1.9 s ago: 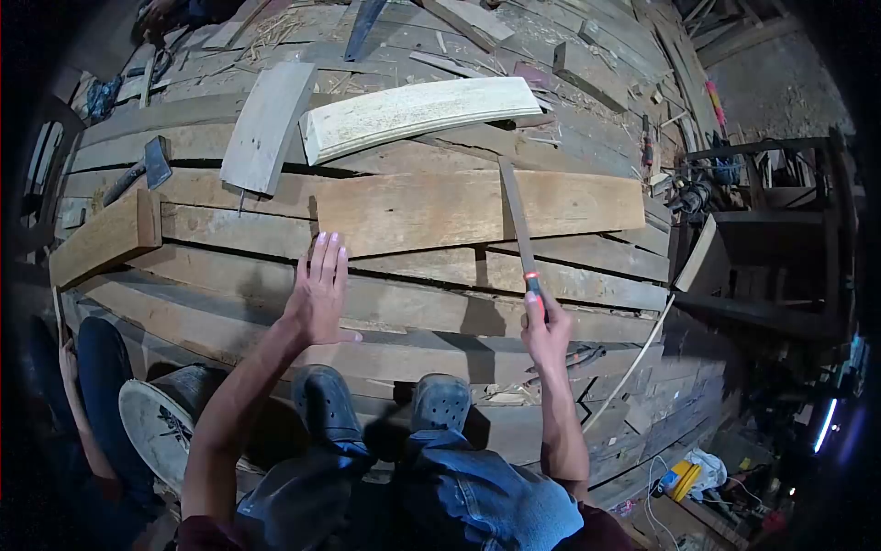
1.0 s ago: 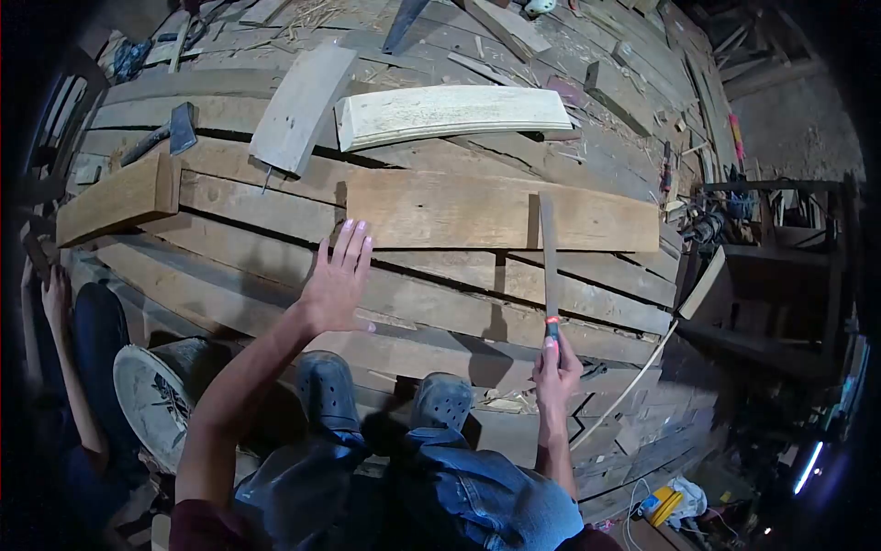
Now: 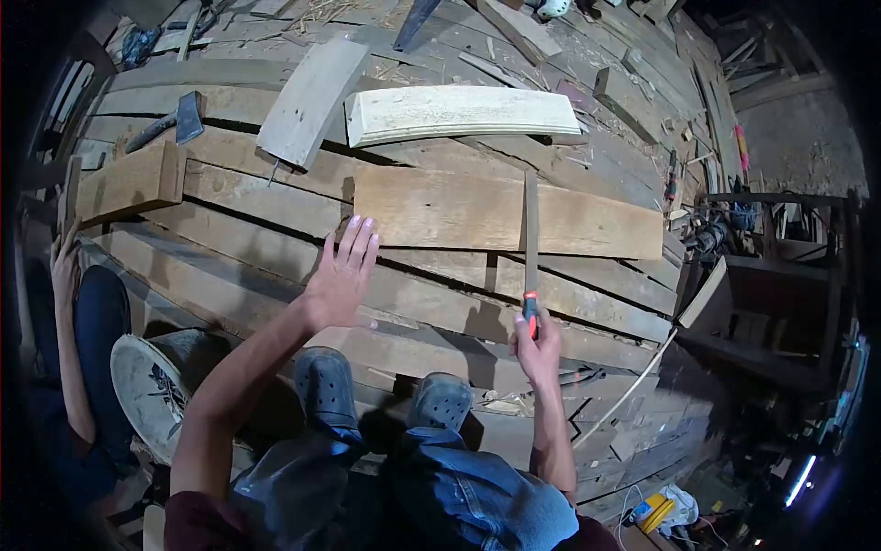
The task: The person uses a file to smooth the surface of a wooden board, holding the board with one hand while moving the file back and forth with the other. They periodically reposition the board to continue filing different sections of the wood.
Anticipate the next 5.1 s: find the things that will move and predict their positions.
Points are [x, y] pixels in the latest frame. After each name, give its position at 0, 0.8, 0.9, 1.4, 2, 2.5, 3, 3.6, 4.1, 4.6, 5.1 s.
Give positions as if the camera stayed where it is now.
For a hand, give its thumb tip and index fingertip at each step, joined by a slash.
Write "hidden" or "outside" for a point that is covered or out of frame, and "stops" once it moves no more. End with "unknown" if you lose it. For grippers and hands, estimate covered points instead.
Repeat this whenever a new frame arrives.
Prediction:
flat metal file with red and black handle: [531, 252] [534, 298] [526, 299] [539, 248] [486, 281] [464, 270] [460, 256] [414, 251] [387, 281] [353, 264] [352, 261]
left hand: [375, 322]/[372, 235] [376, 321]/[372, 234] [376, 321]/[373, 234] [376, 322]/[372, 235] [377, 323]/[371, 233] [379, 321]/[371, 233] [385, 323]/[372, 233] [357, 266]/[343, 220] [382, 336]/[383, 341] [360, 311]/[364, 315] [360, 309]/[359, 314]
right hand: [515, 316]/[522, 306] [518, 357]/[513, 354] [513, 358]/[505, 352] [537, 304]/[529, 303] [488, 344]/[492, 339] [450, 352]/[455, 344] [441, 335]/[443, 328] [396, 336]/[406, 332] [369, 379]/[385, 341] [346, 358]/[365, 317] [345, 353]/[356, 326]

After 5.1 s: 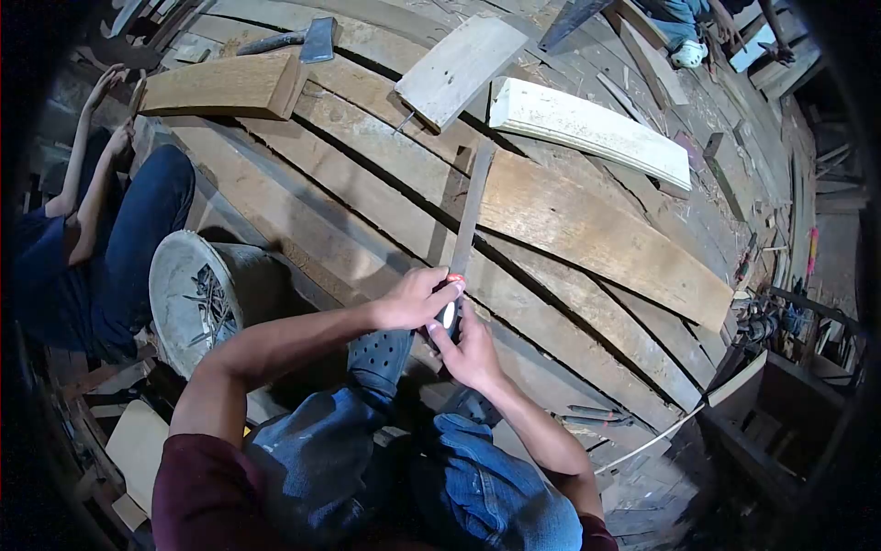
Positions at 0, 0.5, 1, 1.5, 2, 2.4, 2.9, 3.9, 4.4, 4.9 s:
flat metal file with red and black handle: [465, 237] [453, 245] [457, 252] [461, 246] [464, 237] [462, 241] [460, 242] [461, 240] [461, 234] [461, 241]
left hand: [458, 286]/[451, 290] [459, 282]/[455, 305] [467, 288]/[459, 305] [467, 280]/[457, 302] [468, 271]/[459, 295] [465, 278]/[458, 297] stops
right hand: [429, 324]/[446, 301] [410, 347]/[446, 301] [447, 346]/[462, 319] [453, 348]/[463, 331] [461, 344]/[469, 329] [463, 343]/[470, 330] [469, 349]/[478, 337] [467, 350]/[474, 341] [467, 349]/[475, 340] [462, 348]/[468, 337]

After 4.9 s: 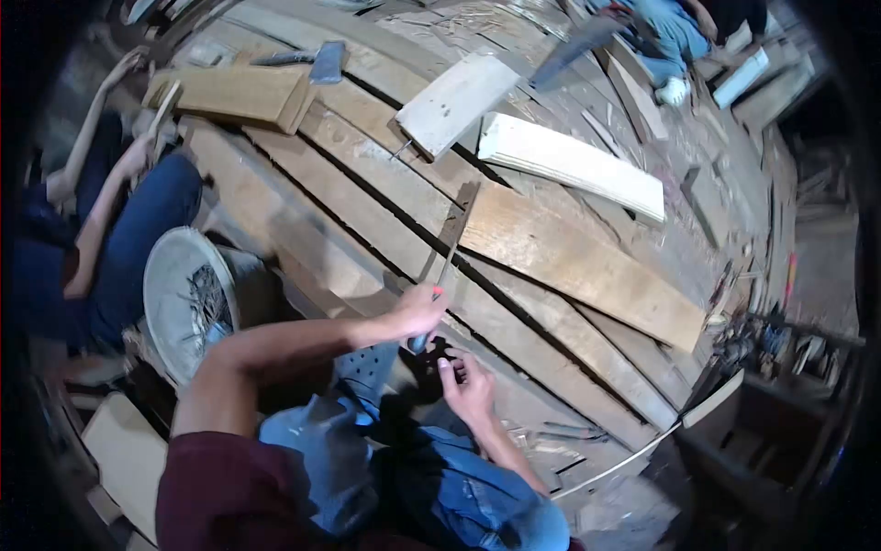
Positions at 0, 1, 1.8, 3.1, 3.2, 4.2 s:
flat metal file with red and black handle: [447, 262] [450, 255] [449, 255] [409, 213] [409, 218] [420, 231]
left hand: [447, 296]/[439, 319] [447, 294]/[439, 305] [444, 292]/[430, 302] [406, 238]/[397, 254] [403, 245]/[393, 261] [411, 261]/[397, 268]

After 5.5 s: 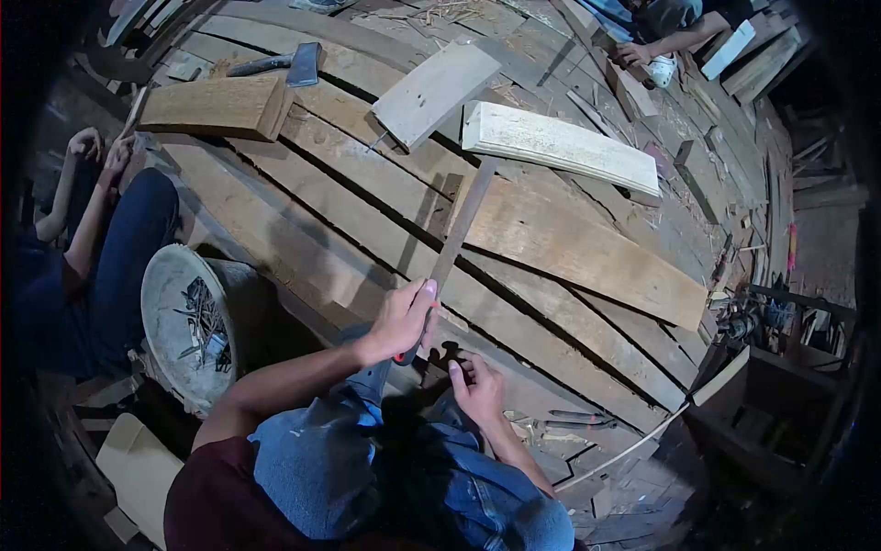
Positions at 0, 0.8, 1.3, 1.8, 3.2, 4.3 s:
flat metal file with red and black handle: [447, 256] [415, 256] [397, 250] [420, 260] [496, 291] [502, 267]
left hand: [432, 282]/[432, 306] [406, 284]/[408, 298] [393, 270]/[397, 292] [409, 277]/[404, 292] [451, 264]/[448, 260] [459, 300]/[455, 304]
right hand: [453, 364]/[460, 354] [453, 365]/[461, 355] [453, 365]/[460, 356] [452, 363]/[460, 355] [466, 347]/[463, 357] [465, 329]/[466, 335]

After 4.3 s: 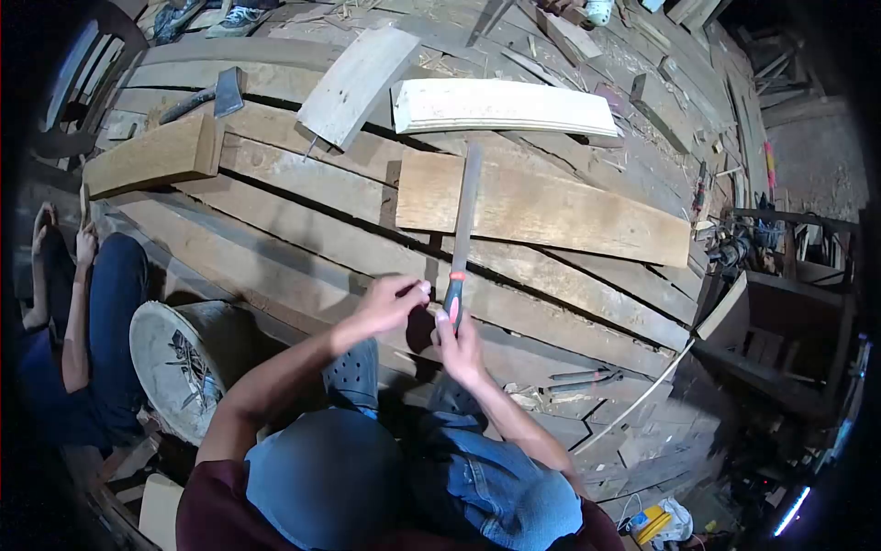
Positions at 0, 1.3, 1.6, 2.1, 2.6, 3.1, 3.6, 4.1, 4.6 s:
flat metal file with red and black handle: [461, 244] [412, 237] [409, 238] [408, 230] [408, 234] [402, 239] [406, 244] [414, 262] [419, 257]
left hand: [424, 288]/[424, 292] [417, 288]/[413, 291] [414, 286]/[409, 288] [407, 275]/[407, 282] [397, 282]/[417, 306] [394, 292]/[407, 292] [397, 296]/[412, 301] [409, 318]/[413, 298] [411, 310]/[420, 306]
right hand: [437, 316]/[441, 321] [398, 322]/[402, 308] [399, 320]/[399, 310] [386, 325]/[391, 320] [410, 249]/[392, 279] [402, 260]/[386, 295] [405, 268]/[390, 298] [415, 288]/[398, 317] [415, 285]/[402, 312]

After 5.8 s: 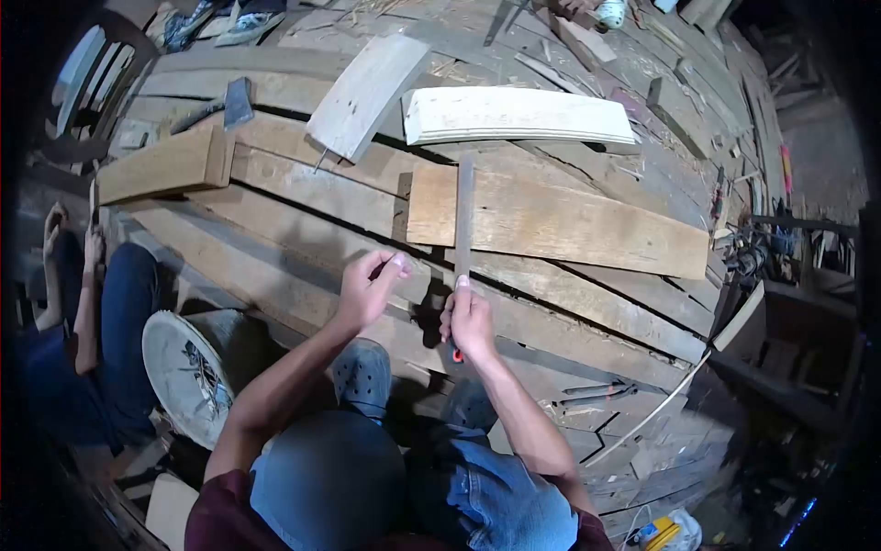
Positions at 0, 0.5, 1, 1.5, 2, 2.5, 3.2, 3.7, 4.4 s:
flat metal file with red and black handle: [463, 256] [444, 278] [441, 277] [457, 252] [466, 258] [479, 266] [499, 280] [498, 273] [502, 272]
left hand: [397, 258]/[403, 265] [392, 259]/[399, 267] [394, 273]/[399, 283] [398, 277]/[403, 287] [420, 290]/[423, 297] [436, 265]/[423, 189] [448, 245]/[440, 155] stops
right hand: [462, 280]/[447, 313] [445, 297]/[430, 332] [440, 299]/[427, 332] [456, 275]/[437, 307] [465, 279]/[448, 310] [477, 291]/[464, 319] [498, 303]/[483, 335] [482, 320]/[502, 301] [488, 322]/[507, 285]

